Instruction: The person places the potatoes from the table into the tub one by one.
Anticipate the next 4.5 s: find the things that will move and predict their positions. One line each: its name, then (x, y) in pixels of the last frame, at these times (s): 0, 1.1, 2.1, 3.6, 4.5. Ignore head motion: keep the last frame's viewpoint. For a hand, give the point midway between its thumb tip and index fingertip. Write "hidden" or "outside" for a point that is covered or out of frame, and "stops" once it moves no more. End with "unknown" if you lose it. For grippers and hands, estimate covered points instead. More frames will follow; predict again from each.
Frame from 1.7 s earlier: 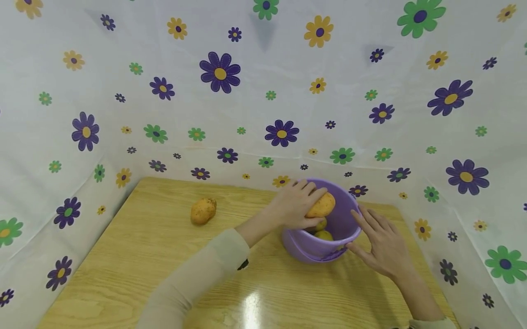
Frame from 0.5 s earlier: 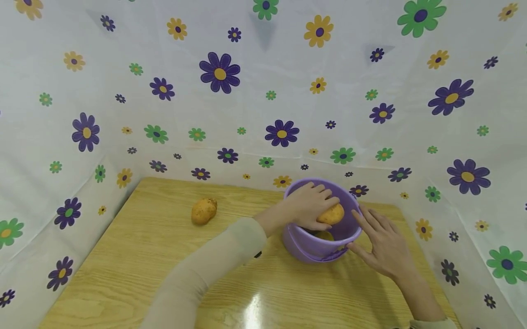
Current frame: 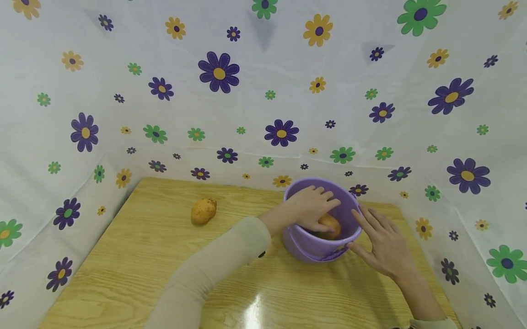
left hand: (335, 214) (330, 212) (310, 215) (250, 210) (229, 207)

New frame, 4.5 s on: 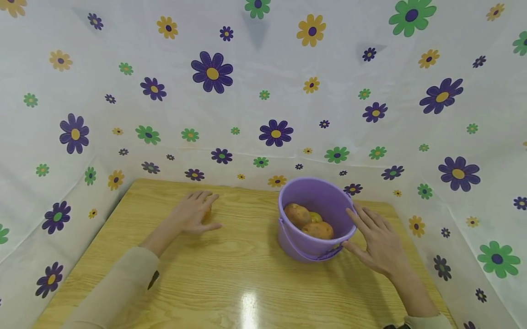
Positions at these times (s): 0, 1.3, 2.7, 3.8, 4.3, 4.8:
rough-tipped yellow potato: hidden (201, 212) (202, 212) (222, 211) (232, 211) (243, 206)
left hand: (224, 208) (214, 207) (211, 207) (231, 206) (240, 205) (251, 201)

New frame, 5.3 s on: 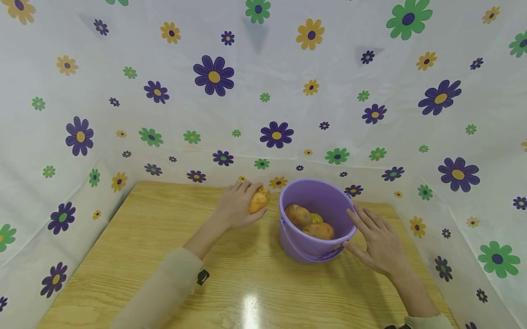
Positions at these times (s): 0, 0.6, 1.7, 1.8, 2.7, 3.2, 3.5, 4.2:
rough-tipped yellow potato: (257, 201) (272, 192) (301, 198) (304, 199) (315, 202) (319, 205) (321, 207) (324, 213)
left hand: (266, 195) (277, 188) (307, 195) (309, 196) (320, 199) (324, 202) stops

